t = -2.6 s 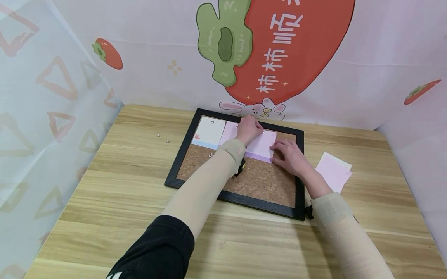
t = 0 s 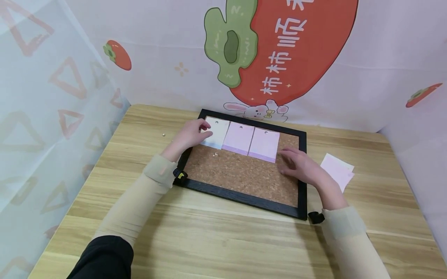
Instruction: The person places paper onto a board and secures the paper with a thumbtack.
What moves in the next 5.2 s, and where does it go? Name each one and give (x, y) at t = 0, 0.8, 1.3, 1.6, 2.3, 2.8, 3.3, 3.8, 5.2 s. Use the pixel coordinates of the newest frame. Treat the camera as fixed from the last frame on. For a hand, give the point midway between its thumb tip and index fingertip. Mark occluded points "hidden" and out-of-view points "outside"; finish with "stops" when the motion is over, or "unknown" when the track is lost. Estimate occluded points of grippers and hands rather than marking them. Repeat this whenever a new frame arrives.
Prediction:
pink note paper with purple stripe: (338, 177) (338, 177) (338, 177) (338, 177) (331, 178) (331, 178) (332, 178) (334, 174) (334, 167)
left hand: (207, 130) (190, 139) (188, 145) (188, 144) (187, 145) (186, 152) stops
right hand: (277, 162) (294, 169) (298, 169) (307, 165) (335, 169) (341, 175) (343, 175) (348, 170) (345, 157)

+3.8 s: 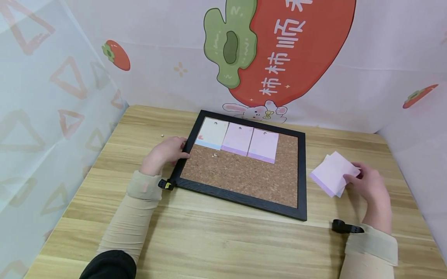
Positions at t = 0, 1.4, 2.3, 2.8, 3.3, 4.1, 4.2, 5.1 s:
pink note paper with purple stripe: (334, 174) (334, 166) (314, 169) (305, 173) (295, 177) (285, 181) stops
right hand: (347, 170) (344, 157) (323, 160) (313, 163) (303, 166) (293, 169) (292, 170) (287, 173)

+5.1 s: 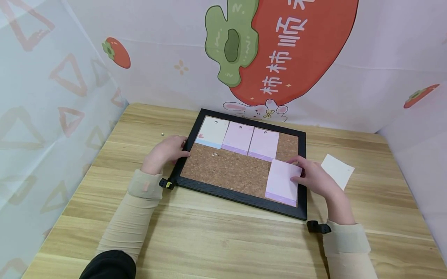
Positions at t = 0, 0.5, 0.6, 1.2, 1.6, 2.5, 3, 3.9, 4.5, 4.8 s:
left hand: (186, 150) (186, 150) (186, 150) (186, 151) (186, 150) (185, 148) (178, 138) (167, 133) (168, 139) (168, 140)
right hand: (287, 172) (286, 172) (286, 172) (287, 175) (287, 175) (290, 179) stops

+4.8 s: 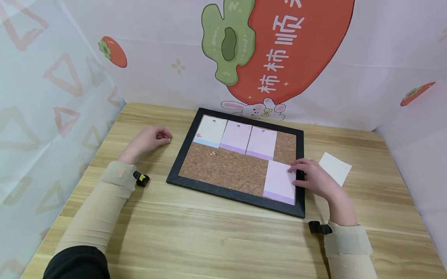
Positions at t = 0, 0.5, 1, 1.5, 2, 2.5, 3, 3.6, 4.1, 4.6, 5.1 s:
metal thumbtack: (170, 139) (170, 141) (169, 140) (173, 139) (179, 137) (178, 138) (192, 141) (199, 154) (200, 158) (207, 155) (224, 154)
left hand: (166, 139) (165, 140) (163, 139) (168, 138) (173, 138) (174, 139) (186, 141) (195, 155) (197, 158) (203, 155) (220, 154)

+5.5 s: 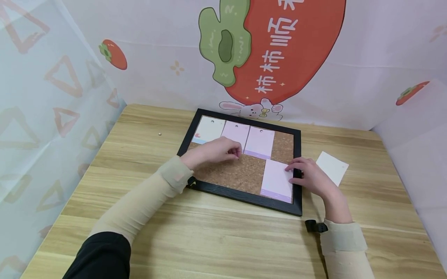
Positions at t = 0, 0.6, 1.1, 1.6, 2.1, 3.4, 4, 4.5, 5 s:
metal thumbtack: (238, 158) (255, 163) (269, 167) (276, 168) (279, 166) stops
left hand: (236, 158) (253, 164) (266, 168) (274, 168) (276, 167) stops

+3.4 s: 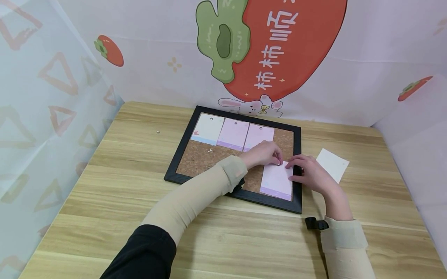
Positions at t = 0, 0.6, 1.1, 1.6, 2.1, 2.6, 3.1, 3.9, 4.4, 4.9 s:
left hand: (278, 164) (278, 162) (278, 162) (278, 162) (277, 162) (276, 161) (276, 161) (270, 155) (249, 146) (225, 140)

